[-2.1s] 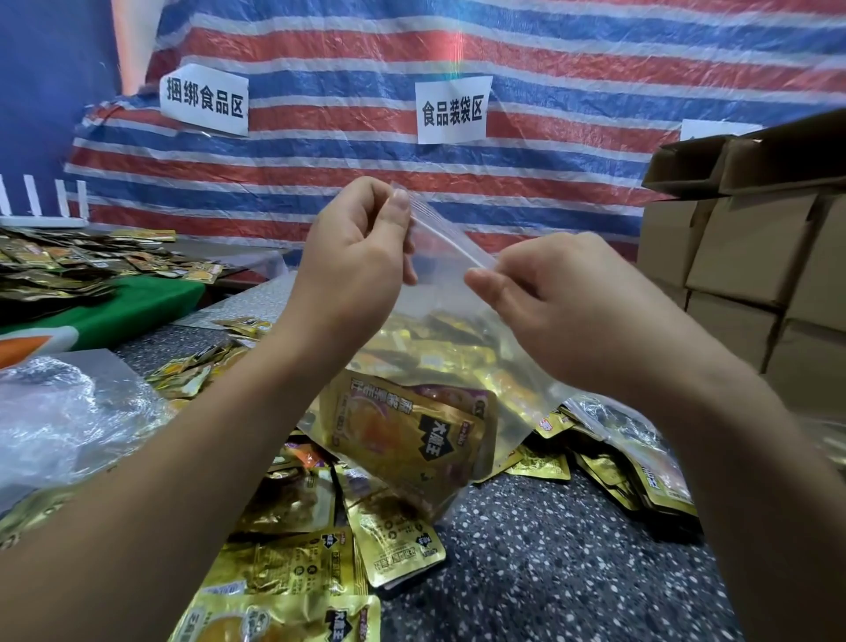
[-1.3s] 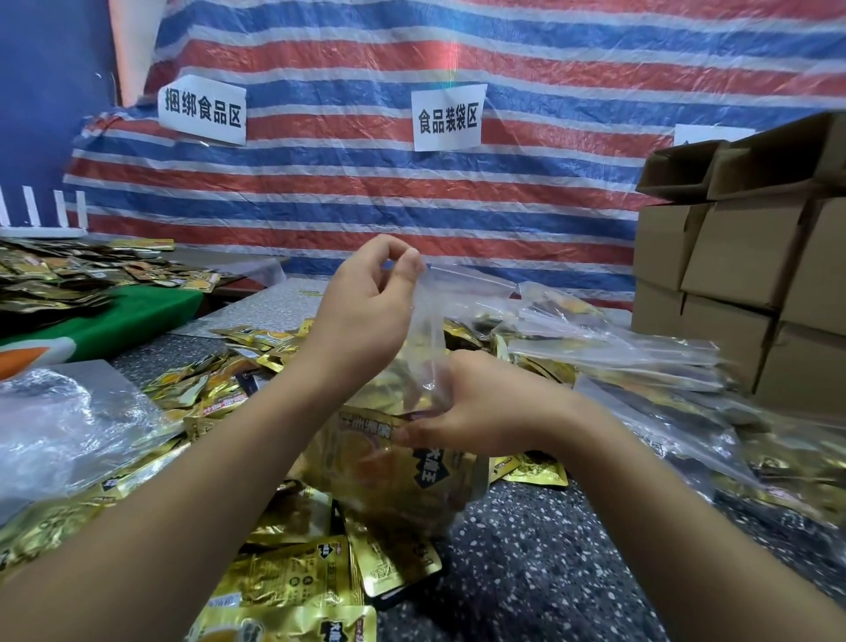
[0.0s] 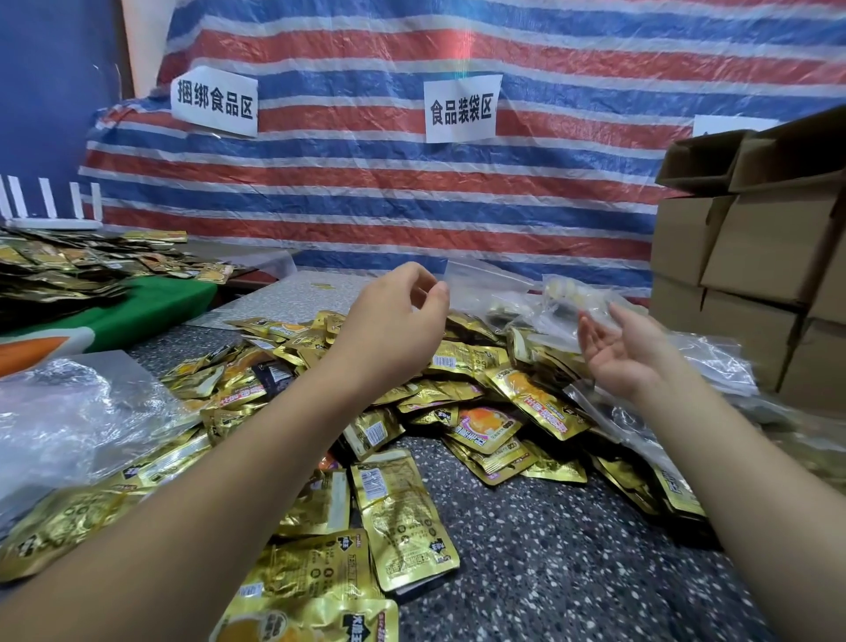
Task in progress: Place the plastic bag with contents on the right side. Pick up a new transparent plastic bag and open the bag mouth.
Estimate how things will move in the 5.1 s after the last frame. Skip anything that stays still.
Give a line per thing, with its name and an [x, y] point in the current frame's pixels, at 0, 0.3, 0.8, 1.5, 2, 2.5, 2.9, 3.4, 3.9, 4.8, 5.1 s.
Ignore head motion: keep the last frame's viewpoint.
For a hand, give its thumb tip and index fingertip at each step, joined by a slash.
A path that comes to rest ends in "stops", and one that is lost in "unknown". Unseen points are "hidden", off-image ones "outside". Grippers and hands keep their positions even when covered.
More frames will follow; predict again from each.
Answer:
clear zip bag: [86, 417] [86, 417] [86, 417] [86, 417] [86, 417] [48, 422] [22, 416] [221, 372] [457, 321] [393, 421] [390, 426]
left hand: [443, 276]/[444, 291] [445, 281]/[448, 305] [445, 321]/[429, 375] [360, 391]/[361, 406] [162, 380]/[121, 391] [148, 420]/[88, 427] [192, 440]/[151, 440] [198, 337]/[187, 376] [343, 294]/[388, 317] [318, 399]/[309, 377] [329, 370]/[300, 312]
right hand: [600, 302]/[574, 312] [567, 302]/[554, 315] [521, 313]/[509, 342] [499, 421]/[499, 470] [462, 432]/[496, 501] [452, 444]/[490, 522] [449, 448]/[495, 519] [443, 452]/[489, 519] [548, 381]/[506, 390] [478, 470]/[475, 463] [472, 497]/[456, 494]

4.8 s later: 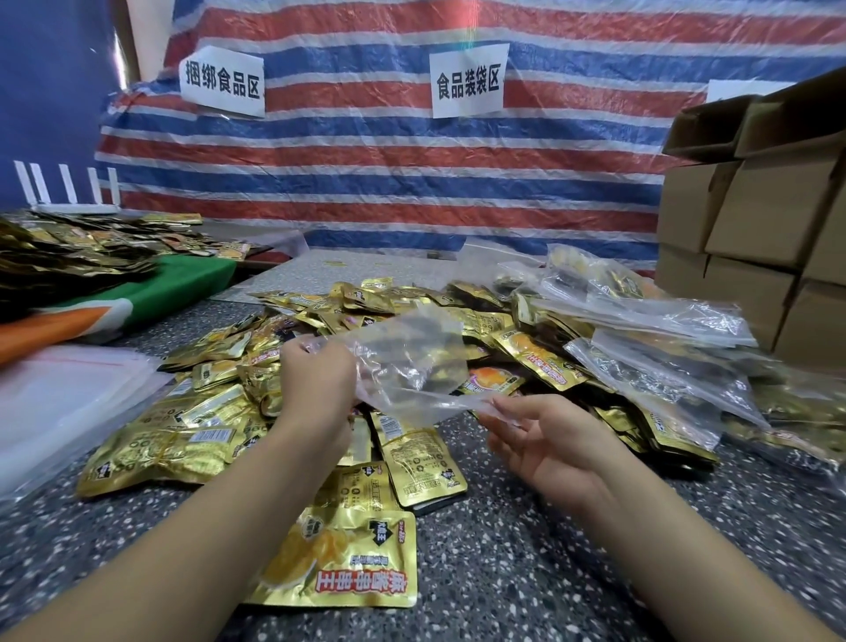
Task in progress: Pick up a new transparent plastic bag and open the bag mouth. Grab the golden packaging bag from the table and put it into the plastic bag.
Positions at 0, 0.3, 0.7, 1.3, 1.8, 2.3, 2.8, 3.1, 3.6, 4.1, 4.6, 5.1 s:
clear zip bag: [407, 367] [405, 368] [426, 367] [463, 396] [481, 397] [477, 388] [501, 391] [502, 393] [492, 387] [492, 397] [501, 363] [489, 352]
left hand: [340, 352]/[330, 334] [349, 325]/[321, 274] [317, 340]/[301, 283] [517, 407]/[483, 430] [472, 396]/[465, 398] [484, 411]/[458, 428] [494, 434]/[451, 434] [487, 431]/[467, 445] [453, 358]/[458, 389] [444, 363]/[481, 325] [439, 366]/[430, 375] [419, 346]/[407, 359]
right hand: [484, 412]/[481, 406] [477, 432]/[464, 431] [508, 384]/[496, 397] [507, 359]/[494, 384] [481, 385]/[468, 389] [467, 387]/[461, 391] [466, 406]/[458, 409] [471, 416]/[463, 416] [497, 348]/[481, 364] [523, 365]/[533, 387] [536, 323]/[523, 368] [413, 418]/[450, 443]

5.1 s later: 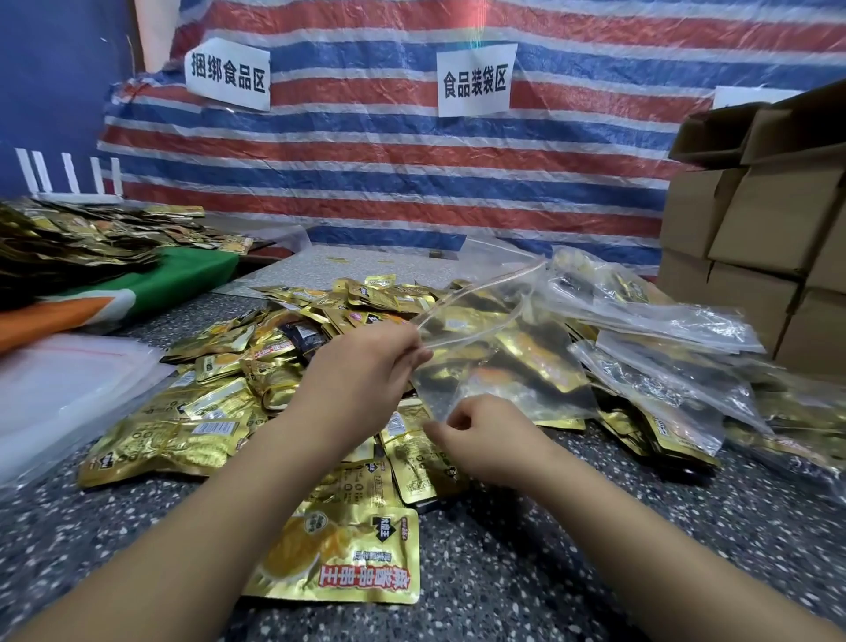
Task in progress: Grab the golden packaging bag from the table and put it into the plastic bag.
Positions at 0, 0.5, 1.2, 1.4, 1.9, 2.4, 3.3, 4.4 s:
clear zip bag: [500, 351] [498, 355] [505, 379] [506, 376] [505, 400] [498, 413] [494, 397] [497, 400]
bundle of gold and black snack packets: [422, 458] [443, 451] [478, 240] [492, 235] [502, 327] [500, 398] [485, 447] [490, 451]
bundle of gold snack packets with orange picture: [341, 540] [341, 540] [341, 540] [341, 540] [341, 540] [341, 540] [341, 540] [325, 559]
left hand: [426, 344]/[413, 357] [420, 346]/[408, 357] [419, 357]/[424, 362] [423, 360]/[428, 362] [440, 359]/[431, 364] [447, 358]/[435, 369] [435, 335]/[421, 351] [434, 338]/[423, 352]
right hand: [417, 416]/[453, 442] [410, 437]/[439, 436] [493, 254]/[469, 236] [505, 254]/[484, 223] [507, 343]/[496, 336] [490, 398]/[491, 389] [454, 271]/[482, 305] [294, 535]/[321, 463]

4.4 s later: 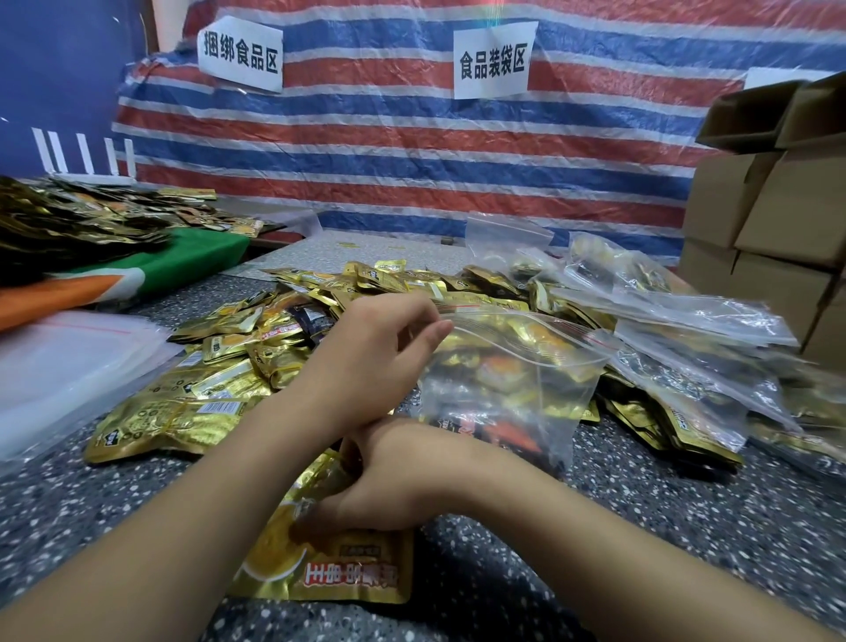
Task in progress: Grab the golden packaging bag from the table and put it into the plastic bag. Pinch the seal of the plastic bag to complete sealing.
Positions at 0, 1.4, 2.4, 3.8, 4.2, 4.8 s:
clear zip bag: [509, 387] [499, 388] [496, 387] [490, 382] [503, 313] [532, 328]
bundle of gold and black snack packets: [502, 438] [491, 436] [486, 434] [473, 439] [484, 402] [508, 416]
bundle of gold snack packets with orange picture: [328, 543] [506, 234] [517, 323] [485, 406] [501, 348] [537, 364]
left hand: [445, 321]/[433, 335] [435, 316]/[425, 334] [443, 315]/[434, 336] [438, 292]/[429, 309] [460, 189]/[454, 208] [512, 192]/[507, 171]
right hand: [297, 518]/[326, 446] [512, 218]/[502, 228] [522, 316]/[518, 324] [491, 337]/[495, 348] [529, 214]/[539, 232] [538, 196]/[544, 183]

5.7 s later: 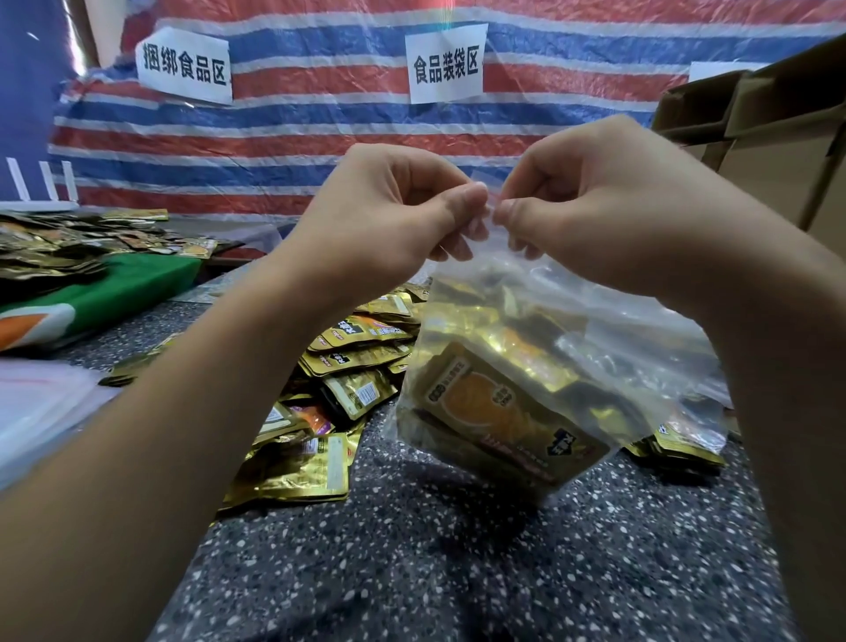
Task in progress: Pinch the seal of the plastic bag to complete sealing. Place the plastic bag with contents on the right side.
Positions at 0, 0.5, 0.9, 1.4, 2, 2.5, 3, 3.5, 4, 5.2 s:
clear zip bag: [522, 364] [524, 365] [524, 367] [522, 370] [519, 352] [458, 318] [446, 307] [456, 334] [433, 401] [668, 287]
bundle of gold and black snack packets: [473, 457] [475, 458] [475, 458] [476, 460] [475, 454] [422, 435] [405, 416] [398, 436] [400, 451] hidden
bundle of gold snack packets with orange picture: [506, 413] [506, 418] [505, 420] [506, 419] [504, 410] [455, 378] [437, 367] [425, 393] [420, 421] [673, 280]
left hand: [475, 194]/[483, 218] [475, 198]/[480, 226] [473, 197]/[475, 226] [475, 202]/[477, 224] [468, 186]/[472, 212] [399, 144]/[409, 174] [365, 147]/[376, 172] [418, 162]/[425, 188] [451, 243]/[445, 258] [436, 209]/[419, 277]
right hand: [488, 197]/[492, 223] [483, 201]/[493, 227] [482, 202]/[493, 232] [486, 202]/[488, 234] [485, 205]/[505, 237] [514, 202]/[538, 233] [524, 221]/[560, 244] [453, 277]/[492, 294] [442, 364]/[415, 371] [544, 259]/[531, 284]

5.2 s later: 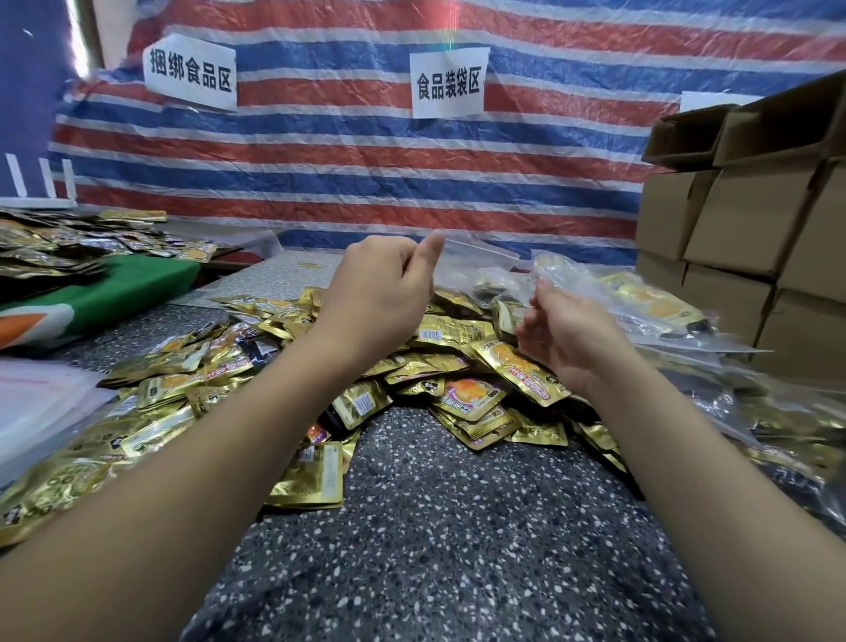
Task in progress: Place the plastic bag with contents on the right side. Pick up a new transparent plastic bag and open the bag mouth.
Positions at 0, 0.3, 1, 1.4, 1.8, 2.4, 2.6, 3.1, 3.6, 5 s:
clear zip bag: hidden hidden outside outside outside outside outside [334, 429] [365, 436] [473, 464]
left hand: [439, 232]/[420, 295] [447, 249]/[433, 282] [306, 363]/[284, 348] [101, 403]/[10, 388] [43, 420]/[23, 409] [129, 341]/[125, 343] [244, 332]/[250, 337] [446, 360]/[439, 395] [490, 454]/[495, 441] [472, 450]/[442, 463]
right hand: [539, 279]/[526, 304] [523, 271]/[513, 301] [442, 400]/[439, 440] [438, 401]/[441, 470] [427, 413]/[429, 481] [422, 417]/[424, 487] [423, 417]/[425, 485] [491, 379]/[456, 431] [481, 409]/[480, 438] [450, 423]/[443, 436]

